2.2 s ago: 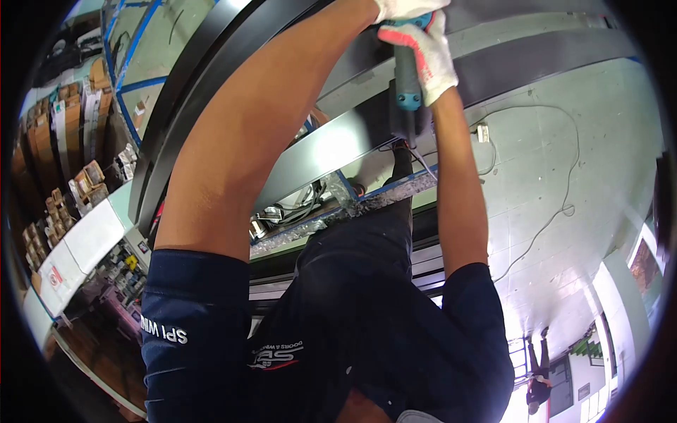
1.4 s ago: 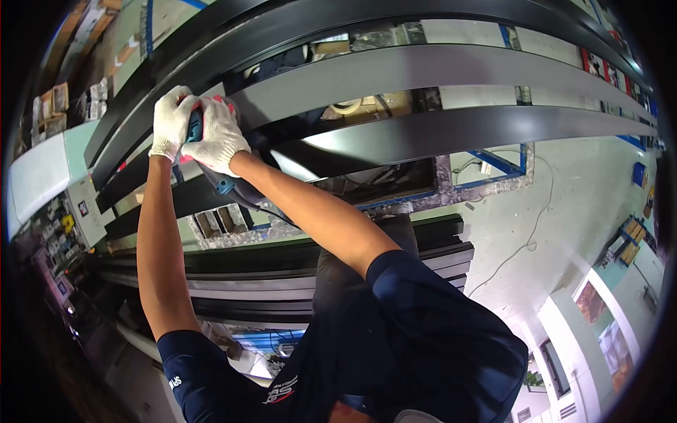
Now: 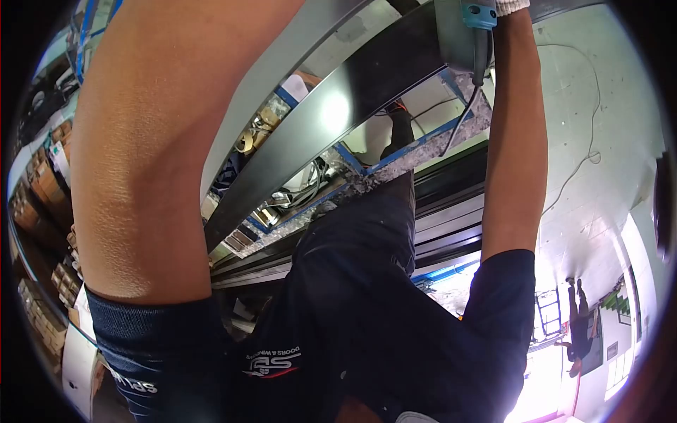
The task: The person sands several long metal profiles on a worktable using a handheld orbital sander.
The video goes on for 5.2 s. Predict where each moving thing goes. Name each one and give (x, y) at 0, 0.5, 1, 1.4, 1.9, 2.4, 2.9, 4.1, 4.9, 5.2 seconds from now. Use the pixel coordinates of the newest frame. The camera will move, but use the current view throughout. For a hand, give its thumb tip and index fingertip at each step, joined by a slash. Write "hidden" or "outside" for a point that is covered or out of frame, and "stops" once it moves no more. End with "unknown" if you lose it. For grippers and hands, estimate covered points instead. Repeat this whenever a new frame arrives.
teal and gray orbital sander: (262, 94) (254, 109) (190, 222) (196, 218) (255, 110) outside (213, 169) outside (194, 211) (196, 178)

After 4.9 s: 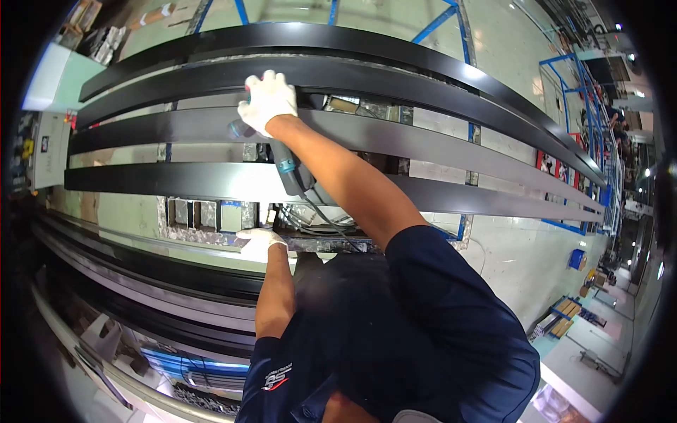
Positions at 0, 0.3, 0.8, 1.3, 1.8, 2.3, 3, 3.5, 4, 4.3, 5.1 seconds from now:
teal and gray orbital sander: (275, 143) (359, 137) (482, 168) (454, 156) (243, 137) (152, 149) (286, 138) (156, 142) (97, 152) (120, 145) (118, 149)
long black metal profile: (323, 74) (323, 74) (323, 74) (323, 74) (323, 74) (323, 74) (323, 74) (323, 74) (323, 74) (323, 74) (207, 80)
left hand: (236, 231)/(245, 247) (237, 231)/(246, 248) (237, 232)/(249, 248) (238, 233)/(249, 246) (256, 245)/(264, 252) (178, 232)/(154, 223) (197, 243)/(205, 239) (114, 228)/(118, 235) (80, 232)/(85, 241) (88, 241)/(93, 238) (96, 121)/(95, 100)
right hand: (243, 103)/(254, 87) (342, 95)/(353, 83) (496, 135)/(501, 135) (466, 120)/(474, 118) (220, 98)/(237, 85) (127, 125)/(137, 108) (300, 96)/(313, 101) (156, 99)/(169, 94) (88, 125)/(95, 116) (113, 110)/(125, 103) (118, 111)/(127, 107)

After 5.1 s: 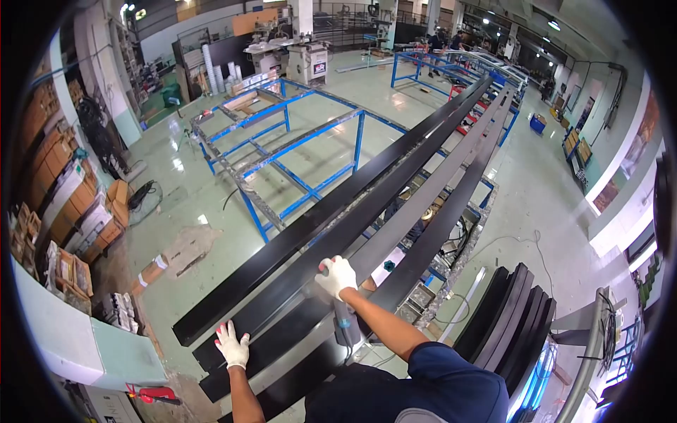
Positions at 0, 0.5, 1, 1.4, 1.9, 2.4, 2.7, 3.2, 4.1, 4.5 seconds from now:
teal and gray orbital sander: (340, 304) (357, 286) (328, 301) (247, 364) (232, 370) (340, 293) (385, 248) (372, 260) (241, 388) (264, 369)
long black metal profile: (354, 225) (342, 221) (349, 204) stops
left hand: (248, 337)/(228, 322) (237, 323)/(221, 305) (279, 327)/(271, 317) (238, 336)/(223, 324) (217, 350)/(200, 339) (346, 257)/(332, 248) (398, 215)/(382, 205) (381, 226)/(366, 216) (217, 368)/(206, 358) (244, 341)/(231, 335)
right hand: (318, 276)/(324, 269) (347, 256)/(354, 252) (314, 272)/(321, 266) (217, 347)/(217, 336) (204, 361)/(201, 351) (319, 271)/(320, 259) (369, 229)/(370, 216) (354, 239)/(356, 228) (214, 387)/(209, 378) (234, 355)/(231, 345)

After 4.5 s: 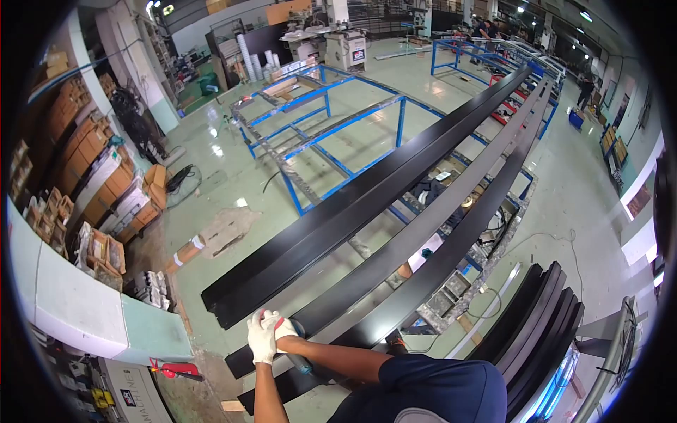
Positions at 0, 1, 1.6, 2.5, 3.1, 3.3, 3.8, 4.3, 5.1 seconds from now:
teal and gray orbital sander: (293, 347) (433, 229) (339, 313) (286, 345) (411, 253) (430, 234) (397, 261) (291, 339) (362, 289)
left hand: (276, 318)/(264, 311) (446, 192)/(432, 185) (339, 276)/(328, 265) (271, 316)/(261, 311) (419, 215)/(414, 206) (442, 194)/(428, 189) (404, 218)/(392, 212) (278, 310)/(268, 304) (364, 251)/(351, 245)
right hand: (264, 332)/(263, 322) (421, 202)/(424, 192) (314, 285)/(316, 273) (261, 332)/(257, 318) (391, 225)/(394, 215) (416, 207)/(420, 197) (378, 234)/(382, 221) (267, 325)/(267, 317) (343, 268)/(346, 258)

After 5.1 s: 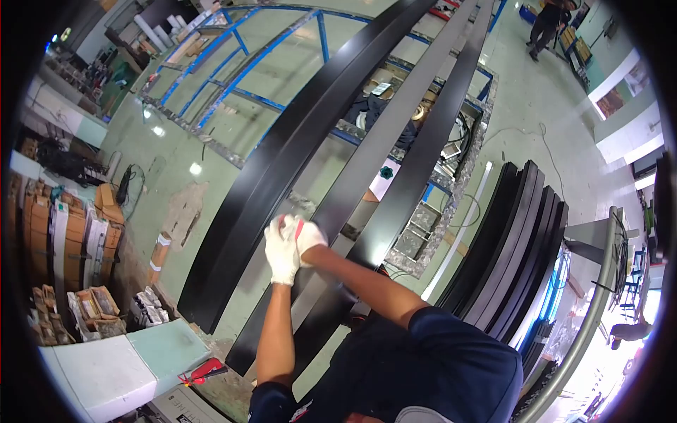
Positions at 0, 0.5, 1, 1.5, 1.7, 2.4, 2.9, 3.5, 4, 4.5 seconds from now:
teal and gray orbital sander: (311, 264) (374, 152) (326, 234) (258, 353) (256, 360) (321, 256) (353, 203) (263, 340) (241, 366) (259, 322)
left hand: (298, 222)/(282, 216) (381, 110)/(370, 109) (315, 191)/(306, 186) (228, 337)/(222, 332) (220, 346)/(216, 342) (298, 225)/(297, 209) (332, 158)/(323, 152) (219, 316)/(217, 304) (212, 350)/(205, 343) (253, 293)/(231, 284)
right hand: (283, 246)/(283, 232) (360, 135)/(360, 126) (300, 213)/(299, 200) (235, 347)/(227, 336) (228, 353)/(220, 341) (289, 231)/(289, 220) (322, 174)/(325, 159) (228, 315)/(228, 306) (212, 347)/(209, 340) (334, 276)/(339, 261)

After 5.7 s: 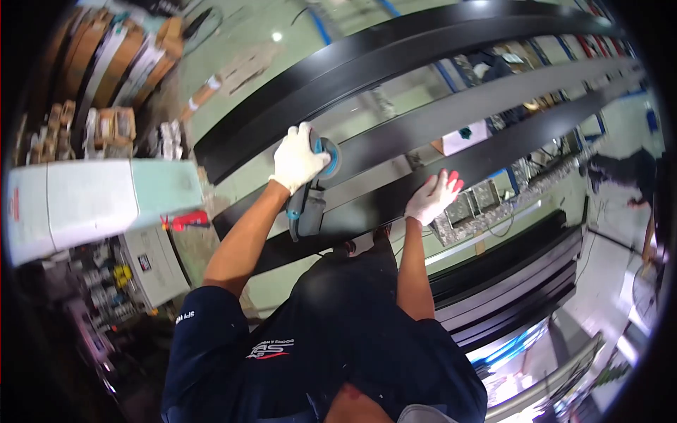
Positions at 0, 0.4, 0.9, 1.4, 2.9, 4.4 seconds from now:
teal and gray orbital sander: (311, 182) (228, 231) (298, 182) (353, 159) (224, 242) (213, 242)
left hand: (324, 155)/(311, 129) (217, 208)/(204, 204) (304, 157)/(288, 145) (378, 138)/(373, 117) (206, 218)/(194, 218) (190, 222)/(181, 226)
right hand: (434, 177)/(443, 171) (374, 154)/(384, 136) (427, 98)/(437, 91) (442, 95)/(443, 93) (441, 94)/(446, 91) (440, 96)/(441, 97)

